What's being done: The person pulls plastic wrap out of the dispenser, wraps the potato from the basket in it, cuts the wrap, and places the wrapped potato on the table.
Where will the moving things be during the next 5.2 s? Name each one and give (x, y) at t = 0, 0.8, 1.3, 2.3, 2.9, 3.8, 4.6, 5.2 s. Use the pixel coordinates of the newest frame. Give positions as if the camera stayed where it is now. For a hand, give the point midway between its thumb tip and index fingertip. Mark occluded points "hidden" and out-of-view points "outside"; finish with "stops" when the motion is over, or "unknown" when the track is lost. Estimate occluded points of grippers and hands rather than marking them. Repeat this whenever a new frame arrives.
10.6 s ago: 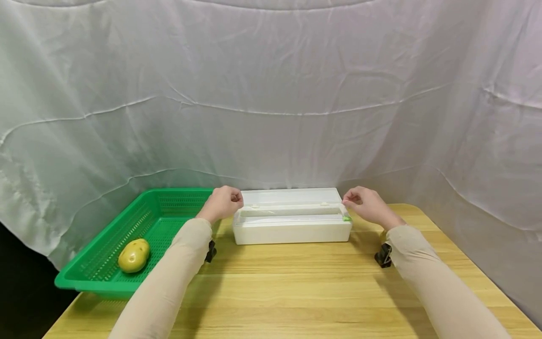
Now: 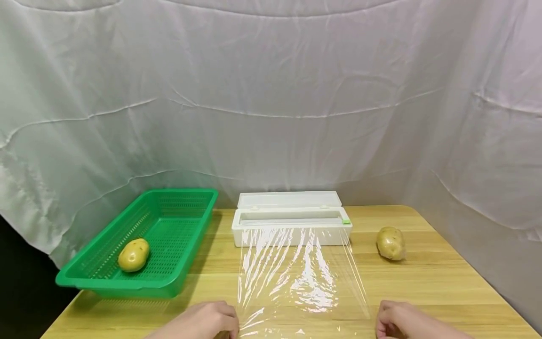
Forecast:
yellow potato: (134, 255) (134, 255) (134, 255) (134, 255) (134, 255) (134, 255) (135, 256) (153, 251)
left hand: outside outside outside (223, 287) (196, 243) (166, 232) (149, 236) (159, 240)
right hand: outside outside outside (377, 323) (369, 306) (360, 279) (357, 273) (357, 254)

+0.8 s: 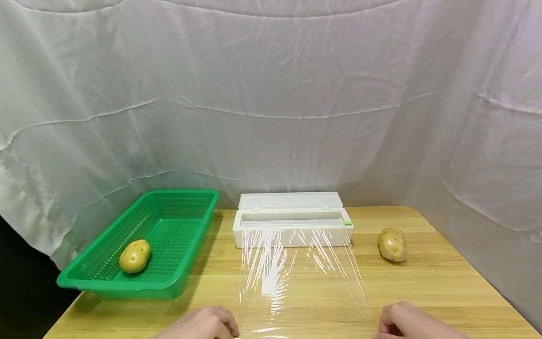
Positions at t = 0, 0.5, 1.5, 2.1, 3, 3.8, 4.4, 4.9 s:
yellow potato: (135, 256) (135, 256) (135, 256) (135, 256) (135, 256) (136, 257) (154, 252) (164, 249)
left hand: outside outside (224, 289) (197, 244) (167, 233) (150, 237) (160, 241) (169, 241)
right hand: outside outside (378, 325) (370, 307) (362, 281) (358, 275) (359, 255) (359, 256)

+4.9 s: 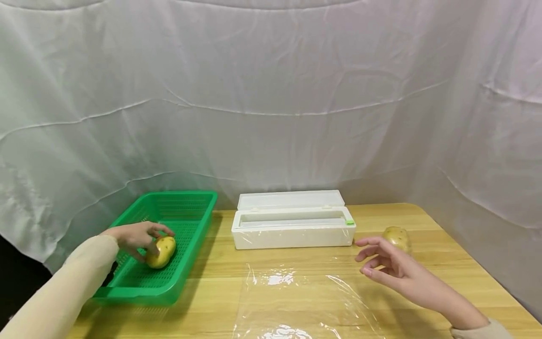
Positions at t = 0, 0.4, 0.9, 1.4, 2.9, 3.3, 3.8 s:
yellow potato: (161, 252) (162, 252) (163, 251) (165, 249) (166, 240) (166, 224) (181, 218)
left hand: (167, 244) (168, 245) (171, 245) (174, 242) (172, 237) (171, 223) (186, 218)

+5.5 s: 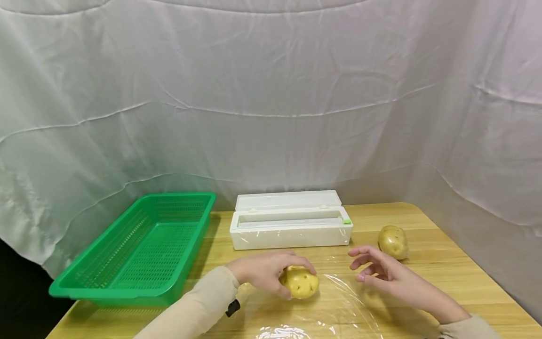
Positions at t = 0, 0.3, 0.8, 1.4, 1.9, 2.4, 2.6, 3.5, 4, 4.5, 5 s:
clear plastic wrap sheet: (300, 291) (300, 291) (300, 291) (300, 291) (300, 291) (300, 291) (300, 291) (299, 290) (299, 289) (300, 287) (299, 279)
left hand: (305, 287) (304, 294) (304, 295) (301, 291) (279, 288) (240, 334) outside outside outside (238, 337) (237, 313)
right hand: (354, 265) (354, 266) (353, 267) (353, 269) (351, 275) (365, 319) (373, 329) unknown

